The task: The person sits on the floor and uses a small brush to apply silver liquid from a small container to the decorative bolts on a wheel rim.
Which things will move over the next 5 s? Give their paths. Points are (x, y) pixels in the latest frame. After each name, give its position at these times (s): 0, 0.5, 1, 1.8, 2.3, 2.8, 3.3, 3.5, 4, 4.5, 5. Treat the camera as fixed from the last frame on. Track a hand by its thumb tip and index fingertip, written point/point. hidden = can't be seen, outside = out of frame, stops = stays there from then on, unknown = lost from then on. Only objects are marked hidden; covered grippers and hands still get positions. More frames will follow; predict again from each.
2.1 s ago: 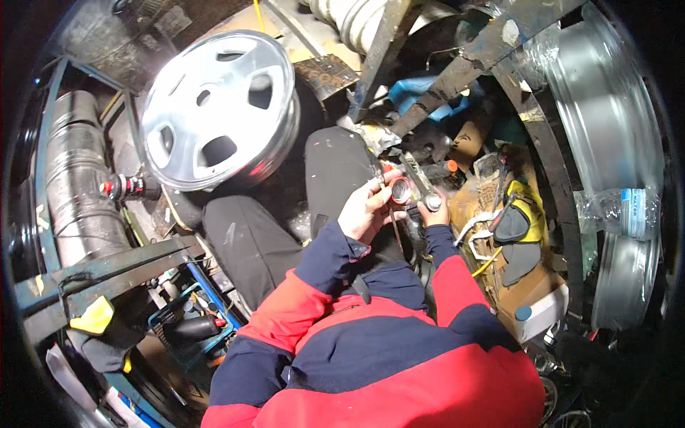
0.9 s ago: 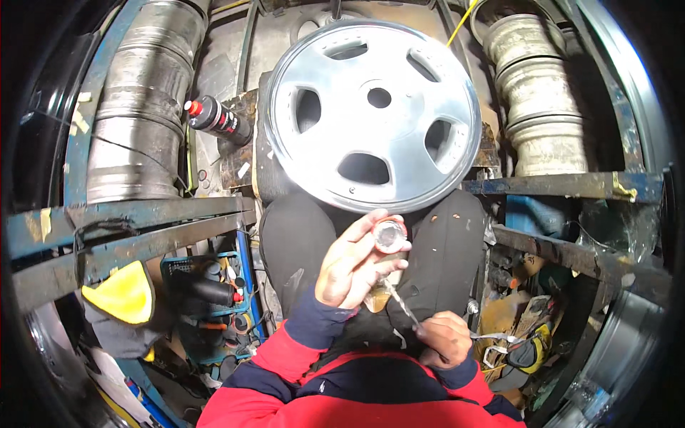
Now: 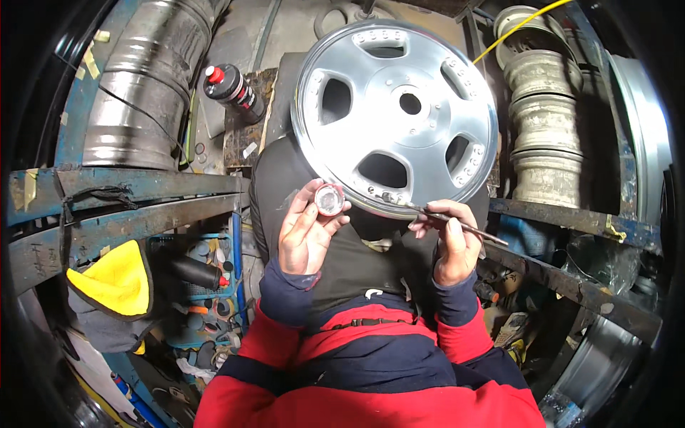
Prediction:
small red cap of silver paint: (329, 200) (337, 200) (339, 197) (338, 196) (322, 186) stops
thin brown paintbrush: (454, 223) (411, 218) (405, 213) (407, 211) (409, 200) (404, 201) (407, 202) stops
left hand: (310, 207)/(317, 182) (328, 210)/(330, 185) (332, 210)/(332, 184) (329, 207)/(331, 183) (306, 195)/(313, 172) stops
right hand: (442, 219)/(435, 211) (397, 216)/(394, 207) (393, 210)/(390, 201) (398, 208)/(395, 202) (402, 193)/(400, 188) (394, 195)/(393, 189) stops

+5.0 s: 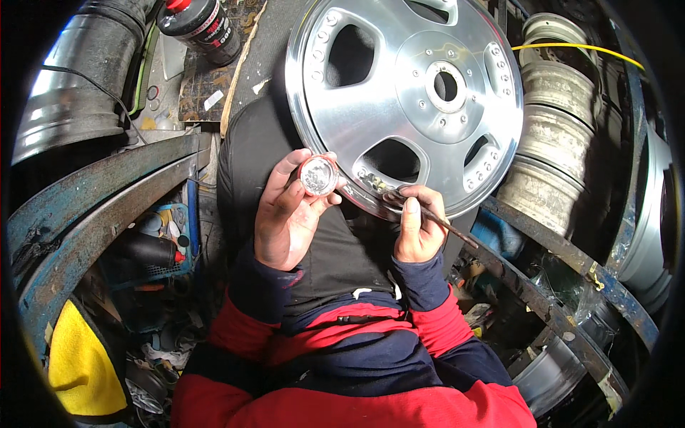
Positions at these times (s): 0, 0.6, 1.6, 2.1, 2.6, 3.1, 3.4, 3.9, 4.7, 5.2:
small red cap of silver paint: (318, 175) (318, 175) (332, 183) (326, 179) (322, 177) (321, 177) (321, 178) (320, 178) (308, 178) (306, 179)
thin brown paintbrush: (423, 211) (423, 209) (406, 237) (440, 209) (429, 197) (433, 197) (434, 198) (434, 200) (439, 219) (409, 223)
left hand: (294, 186)/(306, 152) (295, 186)/(307, 152) (318, 198)/(321, 159) (307, 193)/(314, 156) (301, 189)/(311, 153) (299, 189)/(310, 153) (299, 190)/(309, 154) (298, 189)/(308, 152) (281, 185)/(296, 150) (279, 186)/(294, 152)
right hand: (410, 199)/(407, 191) (409, 198)/(407, 189) (386, 223)/(386, 210) (434, 202)/(427, 191) (414, 182)/(405, 177) (419, 182)/(410, 179) (417, 183)/(409, 181) (414, 186)/(408, 182) (418, 207)/(416, 198) (388, 211)/(390, 197)

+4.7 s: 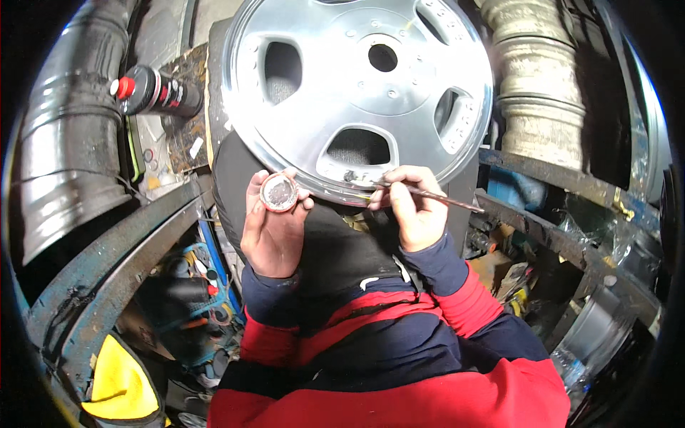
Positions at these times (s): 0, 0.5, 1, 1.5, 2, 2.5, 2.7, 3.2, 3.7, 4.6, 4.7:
small red cap of silver paint: (278, 193) (277, 194) (280, 194) (298, 198) (333, 214) (325, 210) (322, 208) (318, 205) stops
thin brown paintbrush: (420, 193) (392, 205) (392, 203) (418, 204) (417, 238) (443, 206) (432, 204) (428, 205) stops
left hand: (254, 206)/(261, 172) (254, 207)/(261, 173) (257, 209)/(264, 173) (280, 210)/(285, 178) (322, 227)/(317, 195) (309, 220)/(310, 189) (306, 220)/(308, 186) (300, 218)/(303, 184) stops
right hand: (394, 187)/(389, 179) (368, 199)/(366, 185) (368, 198)/(366, 184) (396, 197)/(393, 184) (392, 231)/(389, 222) (426, 199)/(422, 189) (411, 195)/(409, 187) (404, 196)/(403, 188) stops

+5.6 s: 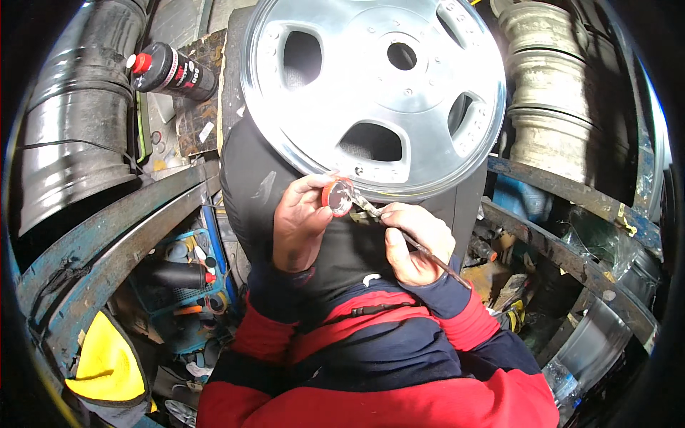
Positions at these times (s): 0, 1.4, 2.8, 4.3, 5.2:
thin brown paintbrush: (411, 240) (439, 200) (442, 191) (441, 197) (421, 225)
right hand: (388, 227)/(387, 216) (416, 188)/(415, 183) (421, 183)/(418, 178) (416, 188)/(413, 183) (401, 216)/(400, 205)

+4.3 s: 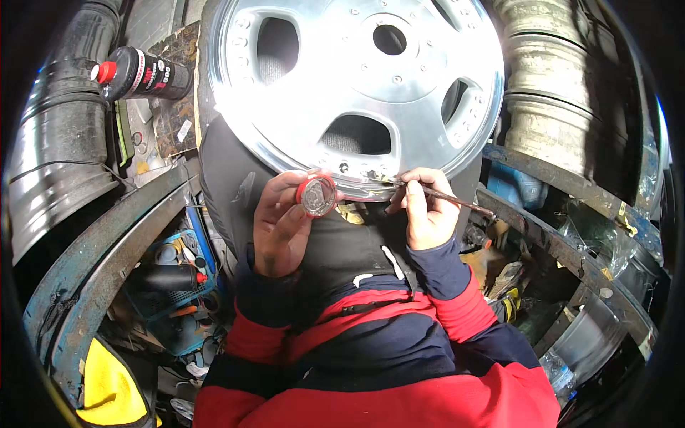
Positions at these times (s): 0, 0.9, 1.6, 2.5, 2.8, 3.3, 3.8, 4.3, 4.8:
small red cap of silver paint: (316, 196) (326, 195) (323, 194) (322, 194) (321, 194) (322, 194) (321, 195) (325, 199) (358, 217)
thin brown paintbrush: (436, 194) (415, 228) (433, 196) (434, 197) (434, 200) (432, 199) (432, 196) (452, 198) (447, 244)
left hand: (298, 210)/(300, 173) (315, 211)/(315, 174) (309, 207)/(311, 173) (308, 206)/(308, 173) (307, 206)/(309, 172) (306, 207)/(309, 173) (305, 209)/(307, 172) (308, 213)/(310, 175) (345, 235)/(338, 192)
right hand: (409, 184)/(405, 179) (393, 216)/(391, 206) (412, 187)/(409, 178) (412, 186)/(410, 178) (412, 188)/(411, 179) (408, 189)/(407, 179) (409, 186)/(406, 178) (433, 187)/(426, 179) (422, 235)/(425, 229)

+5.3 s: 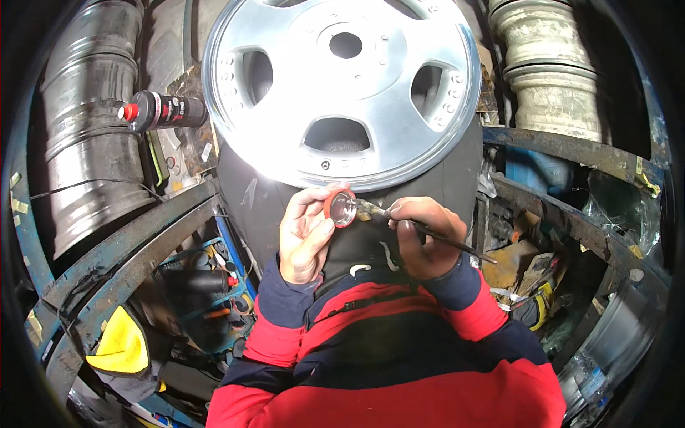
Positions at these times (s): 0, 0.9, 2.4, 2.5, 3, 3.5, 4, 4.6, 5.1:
small red cap of silver paint: (341, 208) (331, 201) (331, 201) (331, 201) (333, 211) (346, 197) (363, 194) (386, 214) (406, 205)
thin brown paintbrush: (425, 230) (424, 184) (430, 188) (430, 188) (449, 180) (450, 190) (439, 218) (455, 234) (502, 163)
left hand: (331, 225)/(326, 190) (314, 208)/(321, 182) (315, 210)/(320, 180) (314, 210)/(319, 179) (310, 220)/(317, 191) (326, 209)/(326, 178) (350, 211)/(344, 178) (374, 228)/(373, 199) (392, 217)/(393, 186)
right hand: (403, 220)/(400, 212) (403, 177)/(403, 170) (408, 179)/(405, 170) (408, 178)/(406, 171) (429, 171)/(422, 166) (430, 184)/(425, 176) (418, 212)/(420, 199) (438, 224)/(438, 214) (492, 155)/(485, 149)

